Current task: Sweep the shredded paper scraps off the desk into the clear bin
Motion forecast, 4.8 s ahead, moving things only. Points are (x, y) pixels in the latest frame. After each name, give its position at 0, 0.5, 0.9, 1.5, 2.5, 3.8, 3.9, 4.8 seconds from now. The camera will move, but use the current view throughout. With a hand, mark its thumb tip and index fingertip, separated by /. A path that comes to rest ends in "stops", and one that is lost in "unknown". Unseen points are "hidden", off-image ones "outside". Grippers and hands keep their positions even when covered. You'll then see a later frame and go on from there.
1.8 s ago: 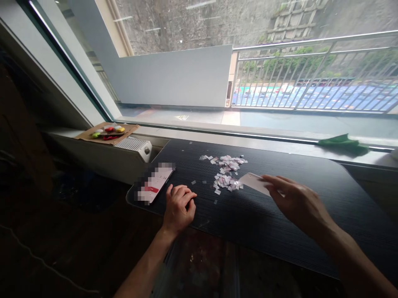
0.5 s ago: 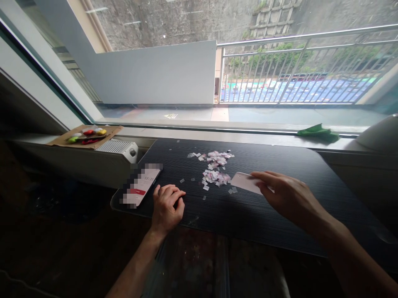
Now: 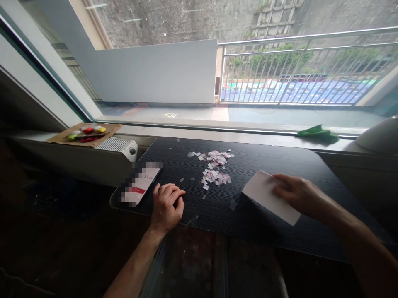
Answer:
white plastic scraper: (272, 197) (239, 220) (226, 229) (224, 187) (235, 189) (248, 208) (258, 205) hidden
right hand: (273, 187)/(264, 180) (241, 209)/(233, 208) (232, 219)/(219, 210) (231, 183)/(219, 179) (243, 184)/(231, 179) (259, 200)/(243, 196) (265, 199)/(250, 193) unknown

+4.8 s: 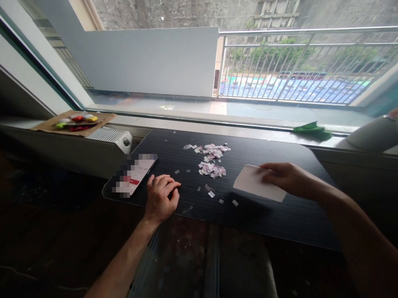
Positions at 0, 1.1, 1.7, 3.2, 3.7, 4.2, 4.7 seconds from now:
white plastic scraper: hidden (255, 193) (224, 228) (239, 187) (250, 188) (235, 197) (253, 217)
left hand: (175, 187)/(180, 186) (175, 188)/(181, 186) (175, 189)/(181, 187) (187, 205)/(189, 191) stops

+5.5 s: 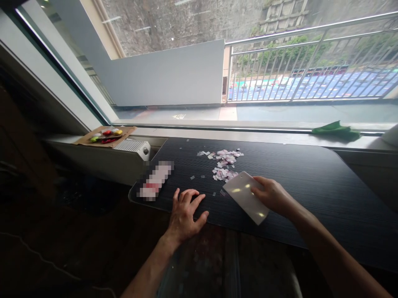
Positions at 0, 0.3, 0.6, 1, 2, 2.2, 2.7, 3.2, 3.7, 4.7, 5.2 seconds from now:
white plastic scraper: (247, 196) (237, 204) (238, 209) (238, 215) (211, 174) (203, 174) (216, 208) (238, 197) (238, 197) (240, 195) (240, 204)
left hand: (204, 211)/(205, 196) (204, 211)/(205, 196) (203, 211)/(205, 197) (198, 210)/(205, 197) (191, 209)/(197, 203) (184, 211)/(190, 203) (184, 212)/(188, 203) (184, 210)/(188, 203) (184, 208)/(189, 201) (185, 210)/(189, 202) (182, 214)/(189, 207)
right hand: (251, 187)/(247, 182) (242, 196)/(236, 195) (242, 201)/(236, 202) (240, 206)/(231, 203) (209, 176)/(211, 173) (204, 178)/(203, 175) (226, 209)/(214, 210) (261, 190)/(255, 181) (261, 199)/(259, 196) (241, 208)/(246, 186) (252, 194)/(246, 191)

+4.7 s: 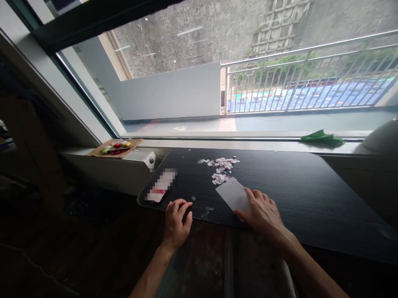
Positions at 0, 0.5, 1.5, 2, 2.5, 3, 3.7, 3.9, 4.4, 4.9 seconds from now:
white plastic scraper: (237, 198) (237, 205) (231, 208) (229, 209) (227, 213) (230, 215) (222, 205) (213, 191) (216, 200) (227, 213)
left hand: (188, 212)/(192, 205) (185, 216)/(191, 209) (185, 219)/(191, 209) (184, 218)/(191, 209) (185, 219)/(191, 209) (184, 219)/(191, 209) (184, 220)/(191, 209) (183, 219)/(190, 212) stops
right hand: (238, 210)/(242, 190) (247, 196)/(242, 194) (237, 197)/(232, 196) (235, 198)/(231, 196) (232, 201)/(227, 200) (236, 202)/(231, 201) (226, 194)/(222, 192) (219, 183)/(215, 180) (220, 191)/(215, 189) (231, 200)/(226, 199)

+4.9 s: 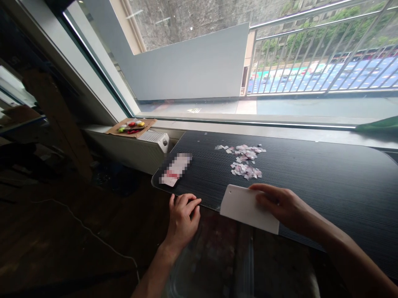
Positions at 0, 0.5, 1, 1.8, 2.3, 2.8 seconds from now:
white plastic scraper: (249, 209) (249, 211) (266, 194) (292, 192) (292, 196) (284, 196)
left hand: (194, 206)/(202, 201) (194, 206)/(202, 201) (195, 205)/(202, 201) (244, 185)/(246, 184) (252, 197)/(253, 193) (213, 186)/(218, 182)
right hand: (257, 196)/(248, 192) (259, 199)/(248, 194) (279, 190)/(272, 181) (302, 192)/(300, 186) (302, 195)/(301, 191) (294, 195)/(292, 194)

